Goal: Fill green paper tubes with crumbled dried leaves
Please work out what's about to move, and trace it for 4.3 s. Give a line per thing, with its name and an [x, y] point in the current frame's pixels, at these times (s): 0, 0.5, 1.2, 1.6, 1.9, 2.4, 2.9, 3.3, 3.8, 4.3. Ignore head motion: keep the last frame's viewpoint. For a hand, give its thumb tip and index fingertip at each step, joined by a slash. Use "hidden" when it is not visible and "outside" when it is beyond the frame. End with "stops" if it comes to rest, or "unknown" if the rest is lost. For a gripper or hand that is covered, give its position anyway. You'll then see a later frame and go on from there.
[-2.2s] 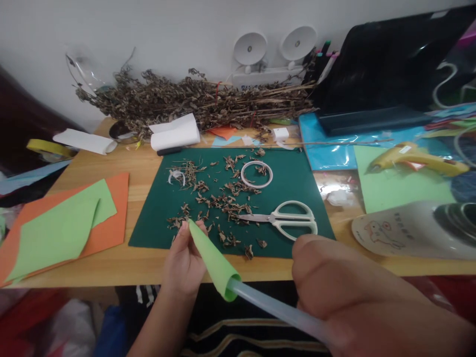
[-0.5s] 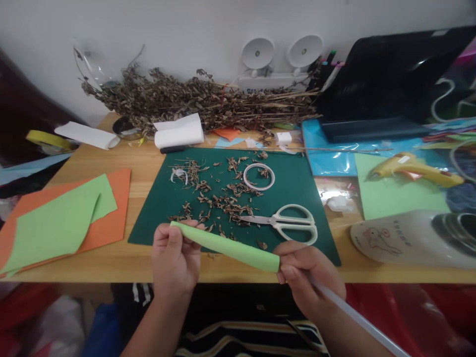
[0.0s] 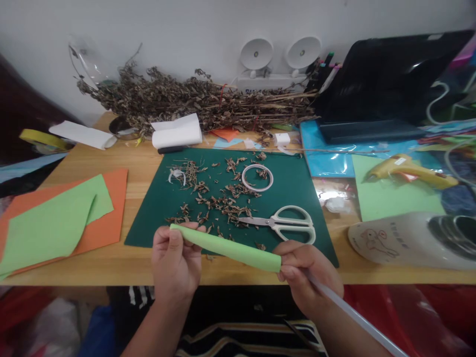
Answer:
rolled green paper tube: [226, 248] [208, 248] [178, 249] [187, 245] [189, 246] [196, 254] [196, 250] [213, 235] [218, 235] [192, 215]
long translucent glue stick: [335, 298] [328, 242] [293, 210] [290, 199] [302, 215] [305, 229] [305, 255] [313, 234] [323, 228] [325, 228]
right hand: [280, 269]/[281, 270] [292, 227]/[287, 226] [279, 216]/[247, 214] [294, 194]/[261, 204] [289, 220]/[262, 232] [250, 242]/[250, 246] [244, 254]/[248, 261] [235, 244]/[217, 237] [235, 215]/[230, 221] [239, 200]/[232, 205]

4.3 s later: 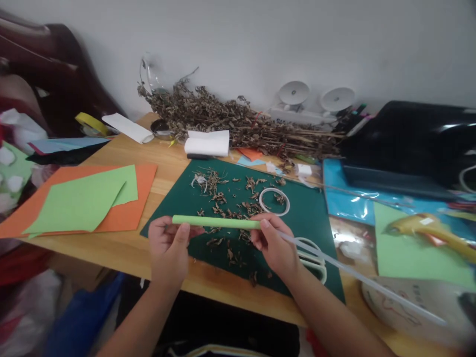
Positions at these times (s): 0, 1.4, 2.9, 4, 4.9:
rolled green paper tube: [216, 222] [229, 260] [178, 235] [202, 249] [204, 241]
long translucent glue stick: [350, 270] [319, 332] [296, 348] [300, 299] [328, 265]
left hand: [189, 222]/[176, 220] [190, 260]/[199, 256] [159, 219]/[159, 229] [179, 239]/[175, 239] [181, 235]/[177, 235]
right hand: [262, 219]/[254, 222] [278, 285]/[251, 258] outside/[254, 328] [235, 270]/[239, 265] [273, 247]/[269, 261]

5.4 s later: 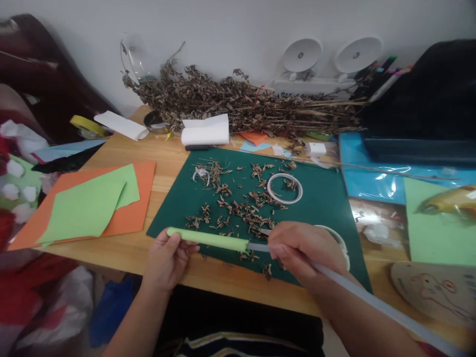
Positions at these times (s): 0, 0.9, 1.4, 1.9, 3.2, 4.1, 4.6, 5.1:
rolled green paper tube: [207, 239] [208, 238] [206, 238] [190, 250] [204, 255] [187, 250] [193, 249] [200, 255]
long translucent glue stick: [342, 282] [341, 287] [363, 265] hidden [261, 281] hidden hidden hidden
left hand: [183, 236]/[178, 236] [185, 233]/[178, 235] [182, 234]/[177, 233] [176, 229]/[174, 231] [183, 233]/[181, 230] [176, 229]/[176, 229] [178, 226]/[176, 228] [182, 229]/[178, 229]
right hand: [274, 247]/[277, 260] [270, 245]/[275, 258] [280, 249]/[289, 253] unknown

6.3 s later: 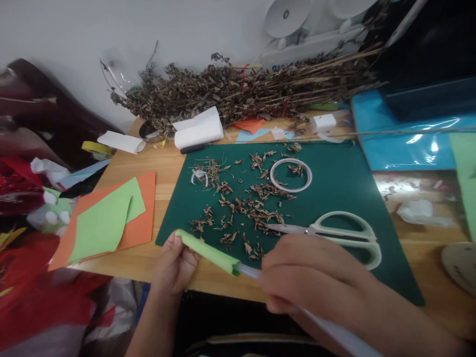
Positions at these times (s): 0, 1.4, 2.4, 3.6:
rolled green paper tube: [207, 252] [208, 248] [209, 238] [215, 245]
long translucent glue stick: [312, 320] [326, 315] [359, 293] [352, 282]
right hand: [278, 300]/[266, 304] [277, 295]/[271, 296] [268, 266]/[254, 260] [266, 258]/[254, 261]

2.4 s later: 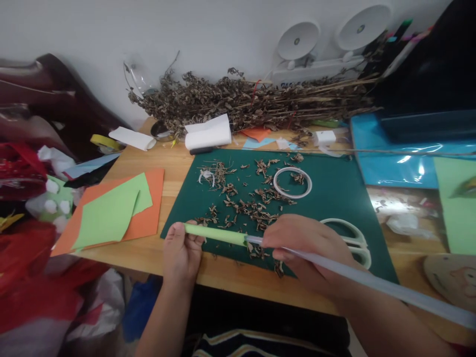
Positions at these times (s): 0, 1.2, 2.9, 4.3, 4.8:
rolled green paper tube: [214, 234] [220, 241] [205, 259] [226, 260] [227, 259]
long translucent glue stick: [350, 273] [345, 265] [370, 285] [320, 296] [331, 292]
left hand: [183, 220]/[183, 226] [193, 225]/[194, 234] [196, 227]/[195, 235] [200, 228]/[200, 240] [198, 229]/[198, 240]
right hand: [275, 253]/[262, 247] [272, 247]/[263, 249] [343, 278]/[312, 306] [269, 276]/[268, 277] [287, 274]/[271, 273]

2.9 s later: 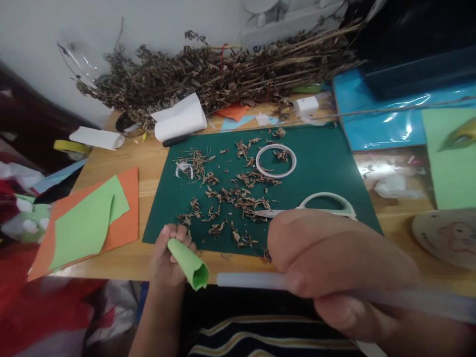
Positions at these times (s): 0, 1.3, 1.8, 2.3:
rolled green paper tube: [187, 261] [210, 257] [210, 256] [206, 258]
long translucent glue stick: hidden [295, 299] [307, 295] [306, 313]

